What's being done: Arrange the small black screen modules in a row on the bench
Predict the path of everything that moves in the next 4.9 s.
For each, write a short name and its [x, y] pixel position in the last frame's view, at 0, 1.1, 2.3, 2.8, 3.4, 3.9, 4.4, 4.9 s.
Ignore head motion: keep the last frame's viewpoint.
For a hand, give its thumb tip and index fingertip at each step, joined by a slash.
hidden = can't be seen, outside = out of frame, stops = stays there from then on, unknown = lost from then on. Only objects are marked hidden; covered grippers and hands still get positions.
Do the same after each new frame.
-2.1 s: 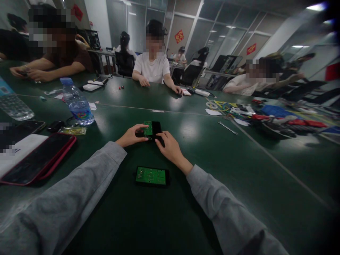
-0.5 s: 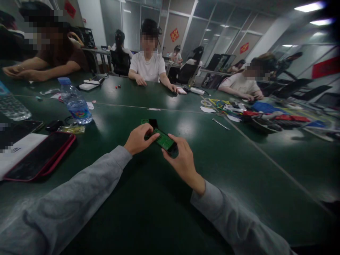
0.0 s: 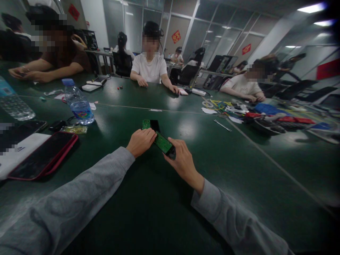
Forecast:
green circuit board with small screen: [163, 144] [167, 130] [163, 128] stops
black module casing: [165, 145] [176, 131] [170, 128] [170, 126] [169, 127] stops
left hand: [156, 135]/[153, 137] [168, 120]/[167, 117] [152, 139]/[149, 119] [152, 139]/[150, 120] [153, 140]/[149, 118] [143, 121]/[142, 117] [144, 125]/[143, 118] [144, 125]/[144, 119]
right hand: [167, 153]/[167, 139] [176, 134]/[180, 127] [167, 137]/[168, 125] [166, 137]/[164, 130] [167, 135]/[168, 126] [169, 133]/[174, 125] stops

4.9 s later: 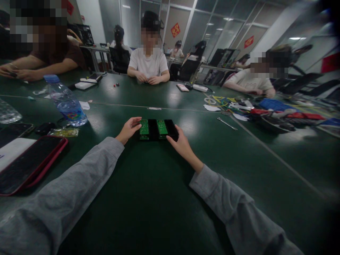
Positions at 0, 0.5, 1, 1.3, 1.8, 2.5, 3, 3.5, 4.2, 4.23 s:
green circuit board with small screen: [162, 129] [162, 129] [162, 129] [162, 129] [162, 129] [162, 129] [162, 129] [167, 131] [168, 133] [168, 134]
black module casing: [171, 130] [171, 130] [172, 129] [174, 130] [175, 127] [177, 128] stops
right hand: [168, 136]/[174, 124] [167, 137]/[174, 125] [177, 139]/[176, 125] [173, 135]/[177, 125] [175, 136]/[176, 125] [176, 135]/[181, 126] [164, 140]/[162, 130] [165, 138]/[168, 133] [169, 136]/[170, 130] [168, 137]/[170, 130]

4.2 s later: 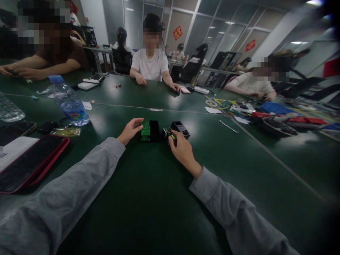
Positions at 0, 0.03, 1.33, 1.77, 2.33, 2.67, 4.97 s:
green circuit board with small screen: [169, 135] [170, 135] [197, 153] [232, 173] [327, 226] [327, 226] hidden
black module casing: [181, 130] [181, 130] [181, 130] [181, 130] [181, 130] [181, 130] [279, 192]
left hand: [143, 126]/[143, 119] [143, 126]/[143, 120] [143, 126]/[143, 120] [139, 123]/[139, 118] [133, 122]/[126, 126] [133, 121]/[124, 127] [135, 123]/[127, 128]
right hand: [171, 138]/[172, 131] [169, 138]/[172, 131] [197, 158]/[200, 146] unknown

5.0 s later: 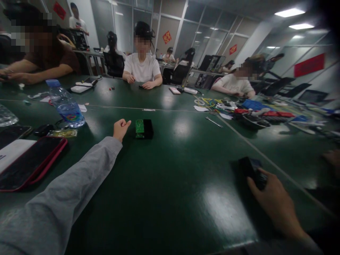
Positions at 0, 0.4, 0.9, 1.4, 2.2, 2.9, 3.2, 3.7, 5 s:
black module casing: [253, 172] [171, 133] [161, 125] stops
left hand: [131, 122]/[123, 127] [132, 123]/[123, 127] [137, 124]/[135, 128] [139, 125]/[137, 128] [134, 120]/[137, 125] [129, 118]/[132, 120] [129, 117]/[132, 118] [127, 116]/[130, 119] [138, 124]/[137, 119]
right hand: [248, 177]/[258, 168] [171, 140]/[174, 131] [148, 140]/[147, 128] [151, 137]/[150, 130] [139, 135]/[137, 128] [141, 132]/[141, 127] [138, 134]/[140, 127] [146, 134]/[146, 126] [150, 135]/[154, 122]

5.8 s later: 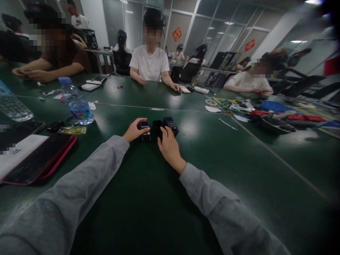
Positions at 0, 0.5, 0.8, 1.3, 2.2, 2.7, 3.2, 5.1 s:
green circuit board with small screen: [145, 130] [145, 131] [146, 131] [145, 132] [223, 157] [251, 173] [305, 204] [305, 204]
left hand: [149, 130]/[147, 120] [150, 130]/[147, 120] [150, 130]/[147, 120] [148, 126]/[147, 120] [144, 120]/[145, 126] stops
right hand: [161, 138]/[161, 128] [162, 139]/[154, 128] [162, 142]/[154, 130] [155, 141]/[152, 132] [219, 164]/[227, 148] unknown

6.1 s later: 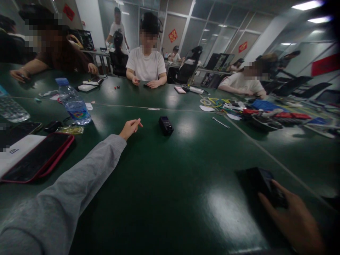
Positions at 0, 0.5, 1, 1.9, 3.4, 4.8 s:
black module casing: [266, 186] [153, 144] [146, 130] [144, 127] [145, 128] [144, 124]
black module casing: [166, 125] [166, 125] [164, 125] [162, 127] [158, 128] [158, 127]
left hand: [141, 120]/[141, 127] [142, 121]/[142, 125] [146, 125]/[144, 119] [146, 127]/[142, 116] [149, 139]/[149, 121] [150, 134]/[147, 116]
right hand: [259, 193]/[271, 179] [152, 156]/[155, 138] [161, 130]/[165, 120] [161, 133]/[165, 123] [156, 137]/[157, 124] [157, 137]/[158, 124]

